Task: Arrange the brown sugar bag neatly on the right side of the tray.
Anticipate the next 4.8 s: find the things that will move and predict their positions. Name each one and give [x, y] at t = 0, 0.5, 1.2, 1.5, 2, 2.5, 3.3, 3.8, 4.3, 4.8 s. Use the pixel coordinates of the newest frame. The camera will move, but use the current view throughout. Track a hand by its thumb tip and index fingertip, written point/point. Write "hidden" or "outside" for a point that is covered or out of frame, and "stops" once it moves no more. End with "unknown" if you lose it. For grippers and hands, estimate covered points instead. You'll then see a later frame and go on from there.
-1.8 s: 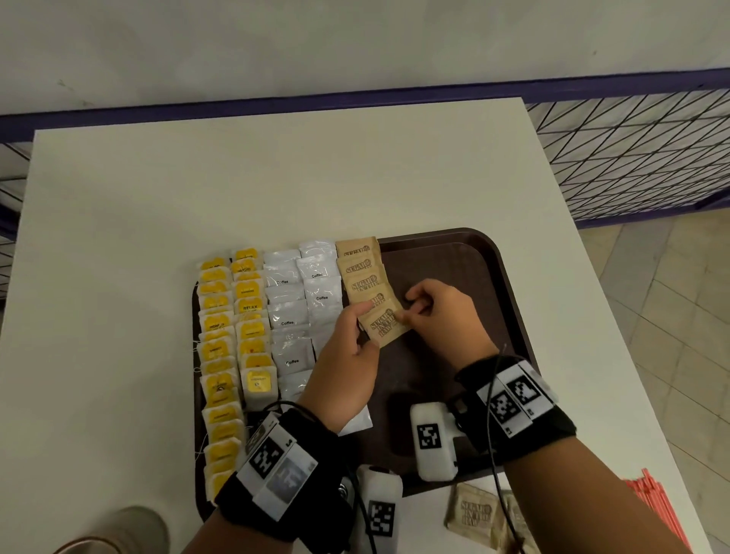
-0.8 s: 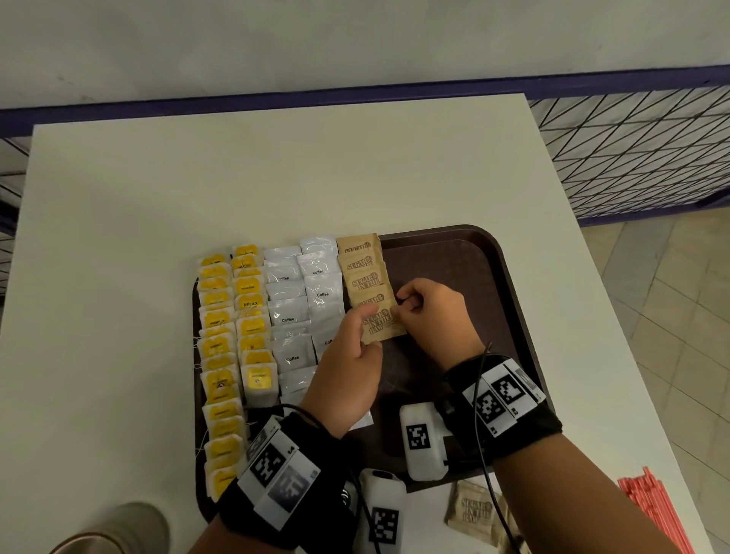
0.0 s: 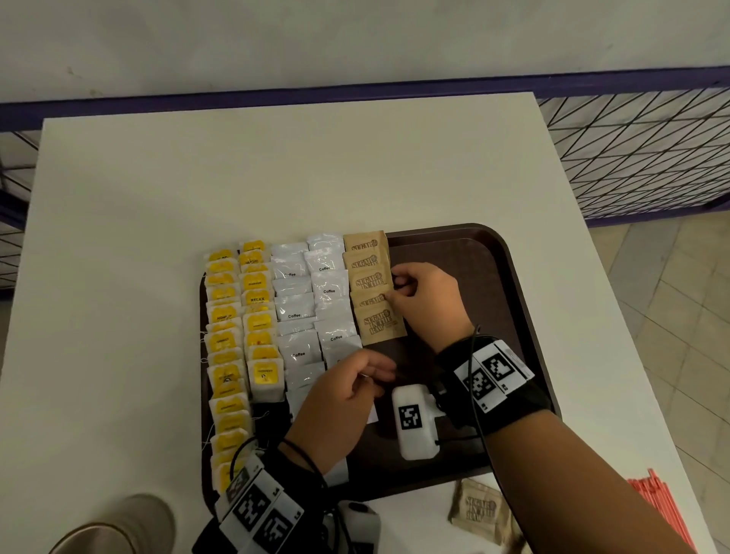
brown sugar packet: hidden hidden outside outside [459, 549] outside outside outside hidden hidden
left hand: [366, 380]/[397, 368] [359, 380]/[390, 365] outside outside outside/[461, 526] outside outside outside outside outside
right hand: [389, 289]/[389, 267] [396, 273]/[387, 247] [547, 529]/[533, 498] outside/[545, 553] outside/[503, 521] outside outside outside outside outside

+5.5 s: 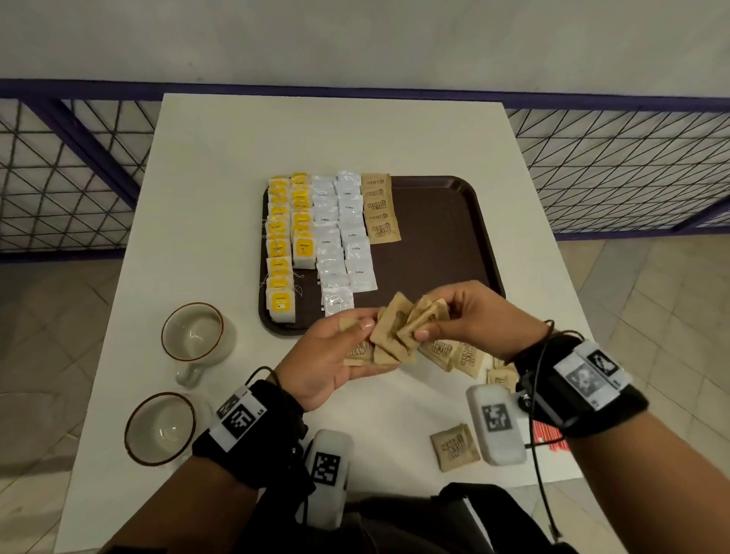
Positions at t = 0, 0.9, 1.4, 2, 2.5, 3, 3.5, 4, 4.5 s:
bunch of brown sugar packets: [394, 331] [377, 339] [385, 321] [376, 317] [407, 303] [373, 317] [372, 338] [355, 310] [359, 318]
left hand: [371, 323]/[390, 317] [372, 328]/[371, 321] [355, 305]/[369, 301] [329, 288]/[370, 299] [358, 312]/[359, 291] [368, 302]/[367, 308] [369, 321]/[370, 328] [362, 295]/[353, 282] [344, 295]/[349, 291]
right hand: [416, 334]/[409, 325] [376, 327]/[376, 315] [391, 320]/[392, 308] [381, 319]/[381, 303] [402, 306]/[402, 293] [395, 302]/[390, 296] [407, 298]/[400, 301] [368, 315]/[372, 322] [392, 310]/[394, 298]

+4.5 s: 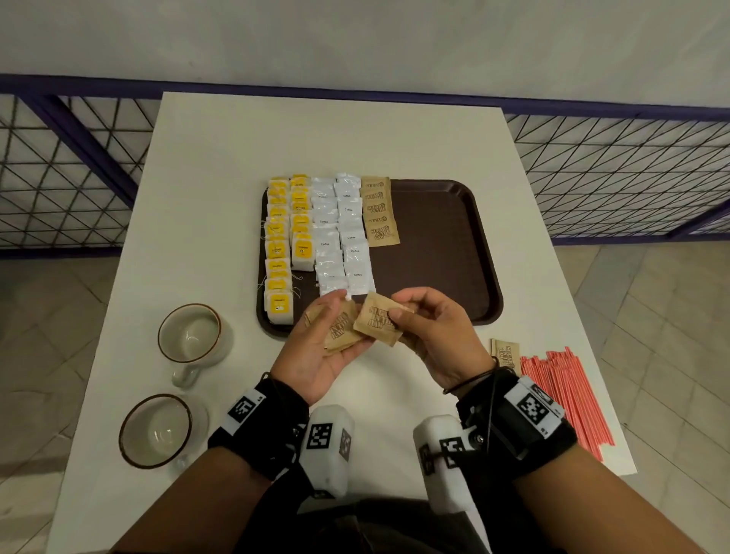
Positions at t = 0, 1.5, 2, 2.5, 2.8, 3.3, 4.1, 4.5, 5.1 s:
bunch of brown sugar packets: [358, 321] [356, 362] [378, 369] [368, 373] [370, 360] [367, 335] [375, 277] [399, 244] [394, 239]
left hand: [343, 298]/[348, 294] [375, 341]/[382, 334] [383, 350]/[398, 332] [357, 319]/[382, 327] [380, 356]/[383, 331] [356, 303]/[371, 297] [349, 260]/[352, 243] [384, 234]/[383, 236] [376, 226]/[377, 230]
right hand: [391, 314]/[394, 302] [440, 430]/[442, 423] [366, 373]/[360, 331] [359, 394]/[348, 339] [359, 387]/[352, 330] [368, 344]/[371, 313] [394, 279]/[395, 263] [400, 247]/[401, 229] [396, 242]/[398, 228]

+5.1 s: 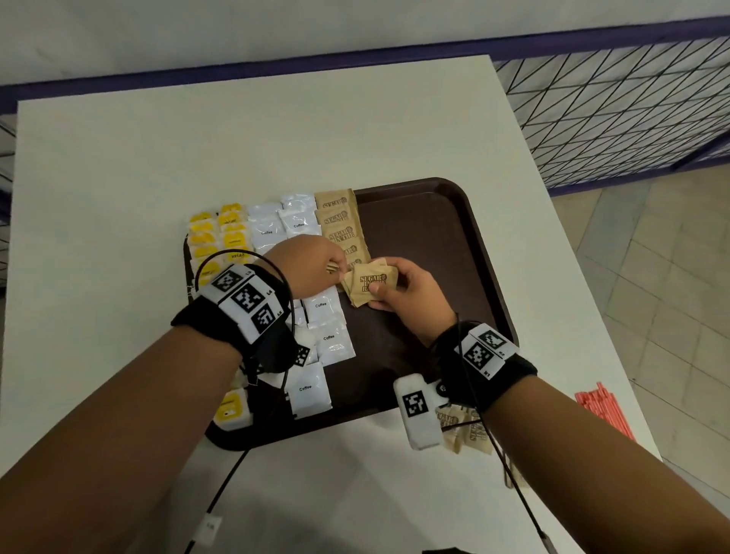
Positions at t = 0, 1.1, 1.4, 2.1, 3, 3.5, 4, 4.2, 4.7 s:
bunch of brown sugar packets: [370, 282] [366, 291] [363, 299] [359, 295] [379, 344] [376, 348] stops
left hand: [343, 271]/[345, 272] [332, 258]/[333, 260] [329, 256]/[332, 256] [343, 261]/[359, 247] [357, 307]/[359, 311] [353, 301]/[360, 305] [352, 306]/[361, 312] [353, 305]/[361, 312] [357, 317]/[368, 317]
right hand: [372, 286]/[373, 263] [379, 297]/[381, 286] [380, 300]/[383, 291] [378, 301]/[375, 287] [391, 353]/[397, 349] [390, 355]/[398, 349] [395, 355]/[399, 350] [401, 353]/[394, 347] [401, 362]/[401, 355]

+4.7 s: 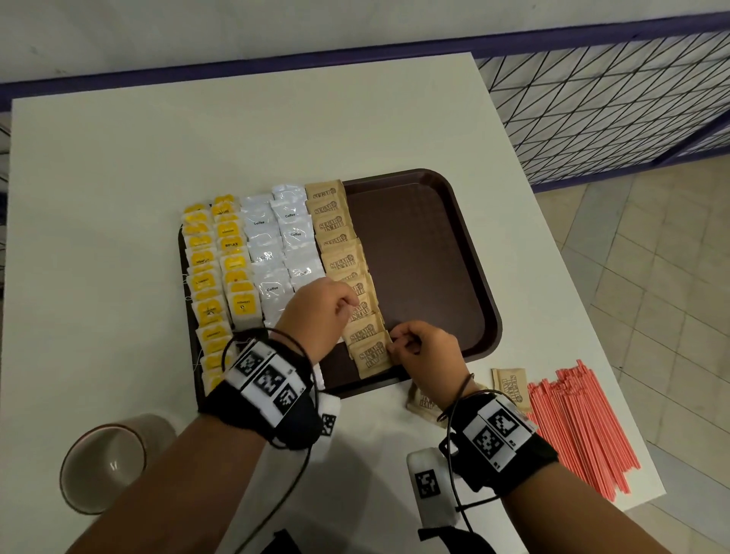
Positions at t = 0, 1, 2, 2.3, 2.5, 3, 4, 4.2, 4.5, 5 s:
small bunch of brown sugar packets: hidden hidden [488, 408] [485, 410] [482, 410] [487, 439] [467, 477] [439, 437] [417, 437] [379, 418]
left hand: [347, 300]/[358, 300] [360, 369]/[366, 339] [424, 419]/[445, 402] [427, 421]/[436, 397] [413, 459]/[424, 427] [474, 430]/[471, 424] [449, 481]/[450, 480] [386, 438]/[383, 437] [338, 418]/[363, 394] [327, 391]/[342, 357]
right hand: [391, 343]/[391, 337] [401, 345]/[396, 339] [505, 412]/[498, 364] [486, 413]/[487, 376] [490, 403]/[488, 386] [500, 465]/[485, 450] [474, 483]/[460, 465] [454, 446]/[450, 427] [443, 446]/[426, 417] [399, 434]/[384, 401]

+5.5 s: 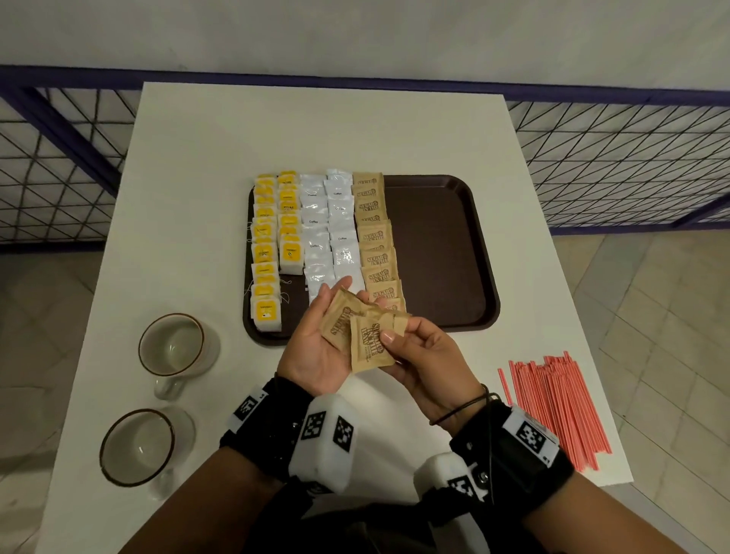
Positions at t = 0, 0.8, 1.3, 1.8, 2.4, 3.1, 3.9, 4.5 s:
small bunch of brown sugar packets: [364, 331] [385, 339] [380, 357] [380, 337] [378, 338] [371, 319] [377, 316] [385, 327]
left hand: [327, 284]/[354, 276] [362, 306]/[391, 311] [381, 360]/[394, 334] [369, 313]/[391, 306] [375, 306]/[397, 299] [373, 299]/[379, 290] [346, 275]/[392, 276] [380, 304]/[389, 270]
right hand: [385, 335]/[387, 327] [407, 324]/[416, 314] [428, 282]/[428, 288] [399, 317]/[400, 320] [386, 322]/[383, 327] [397, 300]/[403, 298] [368, 343]/[366, 293] [365, 348]/[357, 310]

